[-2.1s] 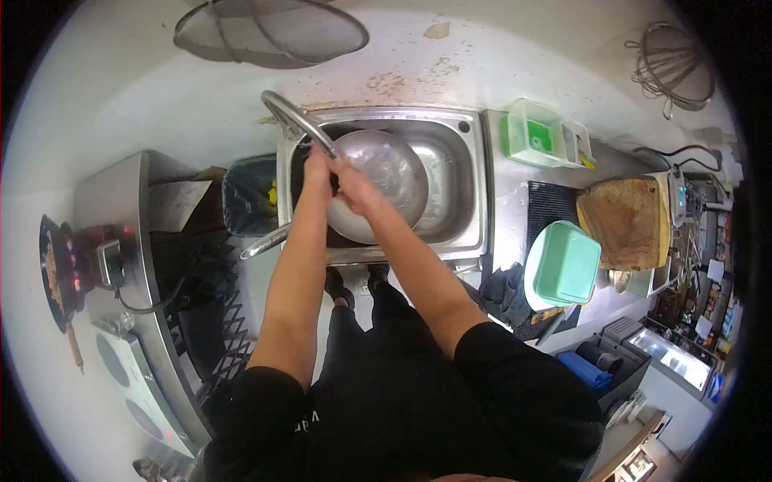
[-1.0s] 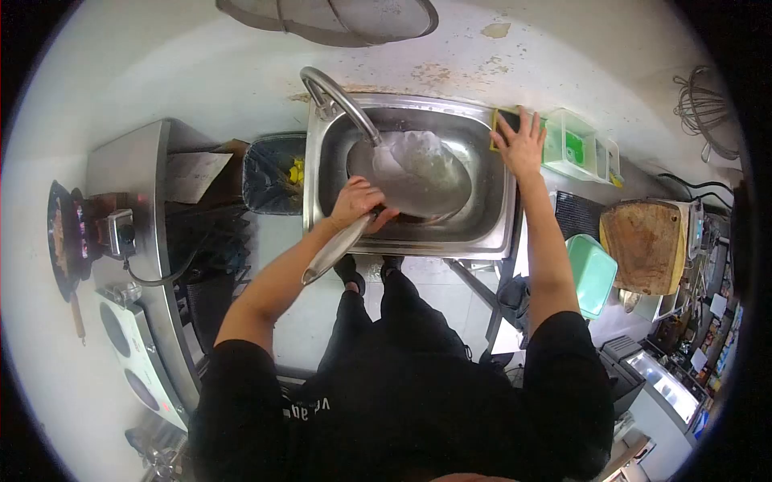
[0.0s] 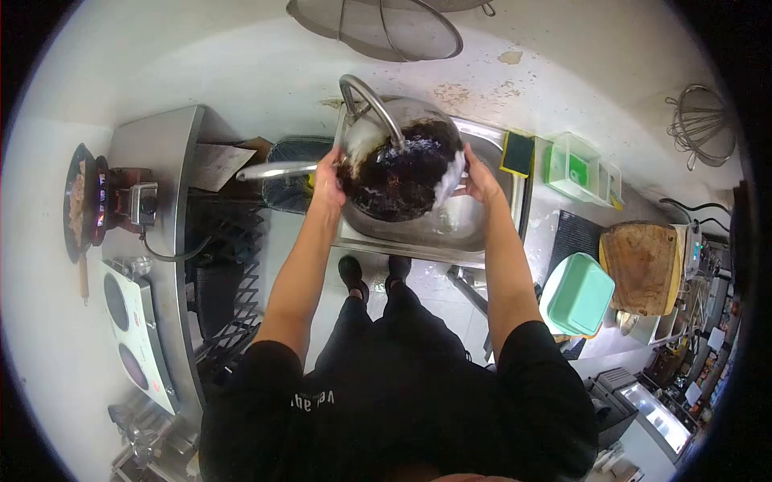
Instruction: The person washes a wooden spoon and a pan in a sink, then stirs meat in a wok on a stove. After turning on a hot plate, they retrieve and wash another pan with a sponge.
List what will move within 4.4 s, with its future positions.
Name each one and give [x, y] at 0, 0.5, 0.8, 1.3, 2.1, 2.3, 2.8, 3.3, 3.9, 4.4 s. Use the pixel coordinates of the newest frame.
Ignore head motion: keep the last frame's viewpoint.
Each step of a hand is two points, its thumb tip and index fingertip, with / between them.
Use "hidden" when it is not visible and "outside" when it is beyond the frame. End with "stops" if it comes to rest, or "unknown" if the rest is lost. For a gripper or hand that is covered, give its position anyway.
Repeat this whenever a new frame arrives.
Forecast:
steel pan with blackened base: [401, 163] [413, 177] [374, 171] [405, 176] [474, 201] [504, 209] [411, 198] [395, 184] [403, 189] [406, 191]
left hand: [336, 143]/[351, 143] [381, 129]/[391, 139] [312, 147]/[328, 149] [338, 175]/[347, 178] [343, 153]/[363, 159] [321, 135]/[338, 136] [318, 148]/[333, 181] [315, 146]/[332, 176] [320, 146]/[337, 176] [328, 150]/[344, 178]
right hand: [468, 143]/[453, 151] [470, 173]/[452, 180] [442, 144]/[426, 157] [474, 145]/[458, 153] [533, 243]/[543, 206] [556, 254]/[570, 219] [463, 216]/[464, 192] [412, 178]/[417, 180] [438, 202]/[433, 195] [395, 159]/[394, 157]

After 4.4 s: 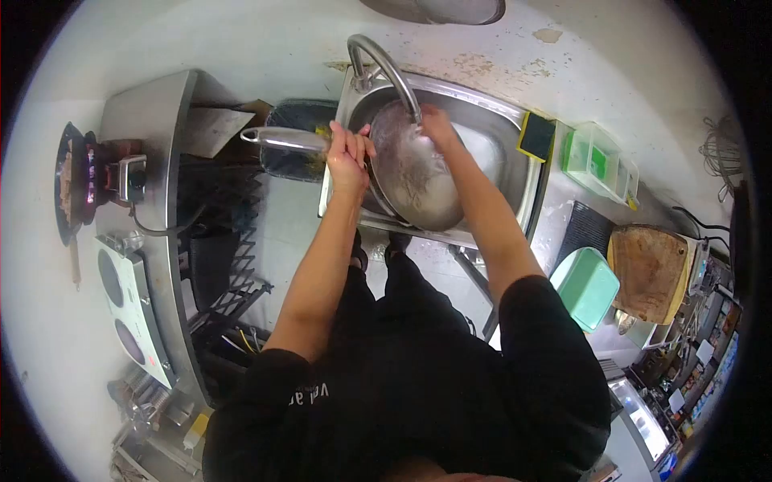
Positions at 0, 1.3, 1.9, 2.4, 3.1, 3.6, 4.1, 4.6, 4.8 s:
steel pan with blackened base: [416, 166] [400, 141] [423, 176] [397, 169] [406, 161] [415, 163] [449, 197] [453, 197] [464, 187]
left hand: [330, 118]/[347, 151] [326, 143]/[338, 142] [312, 122]/[348, 121] [278, 115]/[312, 147] [291, 113]/[319, 143] [313, 111]/[337, 137] [322, 67]/[351, 70] [380, 116]/[396, 120] [391, 114]/[408, 121]
right hand: [404, 128]/[402, 127] [474, 115]/[453, 135] [481, 169]/[478, 157] [411, 133]/[412, 123] [443, 186]/[439, 179] [402, 180]/[399, 179] [474, 195]/[473, 185] [427, 140]/[439, 140] [424, 122]/[439, 119]

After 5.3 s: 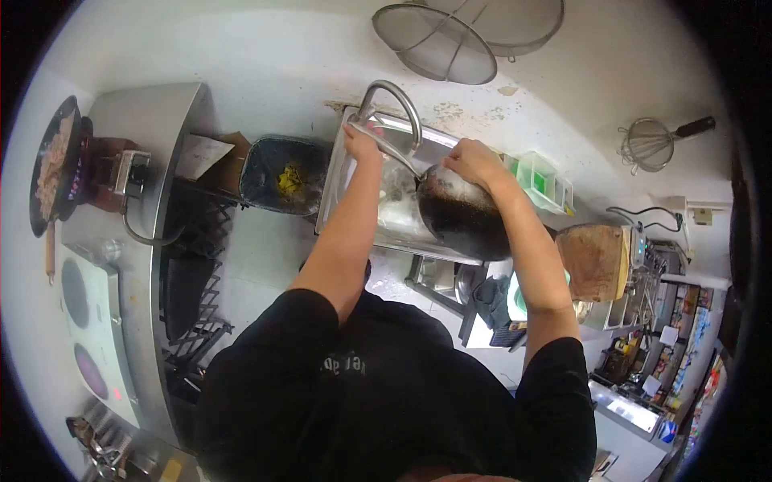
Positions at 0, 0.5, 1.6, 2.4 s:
steel pan with blackened base: [466, 212] [412, 188] [437, 202] [444, 185]
left hand: [350, 121]/[368, 122] [370, 128]/[367, 156] [457, 203]/[441, 188] [426, 187]/[426, 185]
right hand: [445, 160]/[453, 161] [423, 241]/[421, 235] [477, 207]/[473, 210] [477, 256]/[481, 262]

